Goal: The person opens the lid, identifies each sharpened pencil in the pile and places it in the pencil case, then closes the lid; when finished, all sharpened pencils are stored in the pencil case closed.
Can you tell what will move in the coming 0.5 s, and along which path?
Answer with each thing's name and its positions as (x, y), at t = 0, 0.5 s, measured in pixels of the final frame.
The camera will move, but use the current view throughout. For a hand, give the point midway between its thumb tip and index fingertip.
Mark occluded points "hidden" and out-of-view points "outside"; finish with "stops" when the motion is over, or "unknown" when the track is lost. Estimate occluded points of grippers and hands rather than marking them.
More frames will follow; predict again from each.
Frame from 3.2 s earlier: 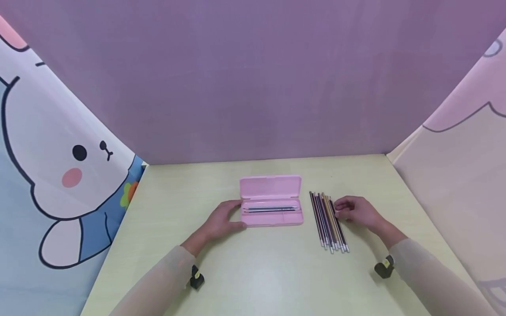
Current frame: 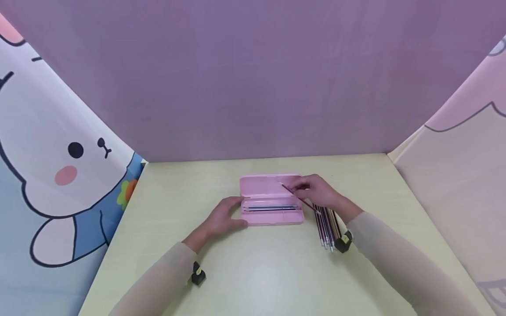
red striped pencil: (301, 199) (280, 194)
right hand: (290, 192) (270, 188)

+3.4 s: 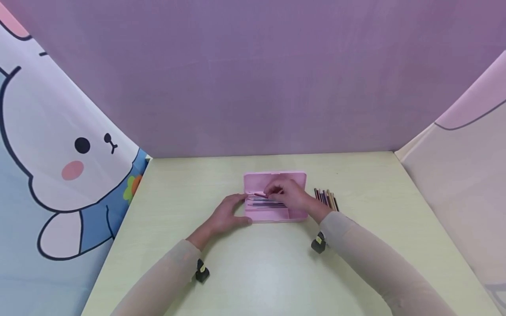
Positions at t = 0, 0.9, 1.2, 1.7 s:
right hand: (265, 196) (266, 202) (270, 197) (296, 190)

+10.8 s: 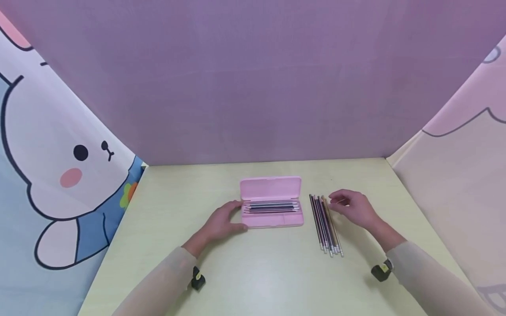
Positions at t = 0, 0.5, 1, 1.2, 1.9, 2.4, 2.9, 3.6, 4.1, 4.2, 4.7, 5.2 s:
pair of yellow pencils: (331, 226) (331, 226) (333, 227) (333, 228) (336, 229) (339, 228) (340, 228) stops
right hand: (329, 203) (332, 212) (325, 214) (324, 215) (327, 214) (327, 214) (324, 213) (326, 214) (330, 208) (329, 208) (324, 210) (322, 211)

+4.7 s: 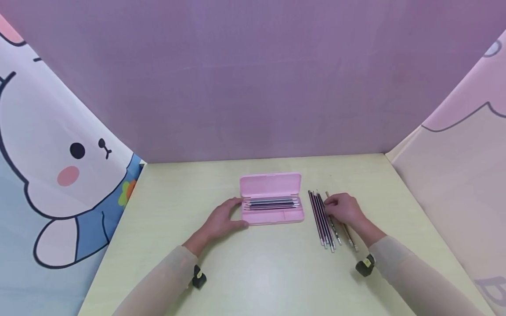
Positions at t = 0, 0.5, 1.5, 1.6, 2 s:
dark striped pencil: (330, 219) (329, 219) (324, 191) (321, 188) (301, 183)
right hand: (324, 207) (322, 207) (319, 185) (315, 183) (296, 178)

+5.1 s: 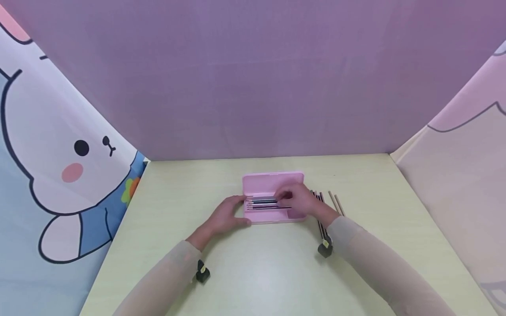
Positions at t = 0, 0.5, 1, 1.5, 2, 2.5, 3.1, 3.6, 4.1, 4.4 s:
right hand: (275, 202) (291, 195) (315, 195) (320, 204) (321, 206) (319, 205) (320, 205) (321, 207) (321, 201) (320, 199)

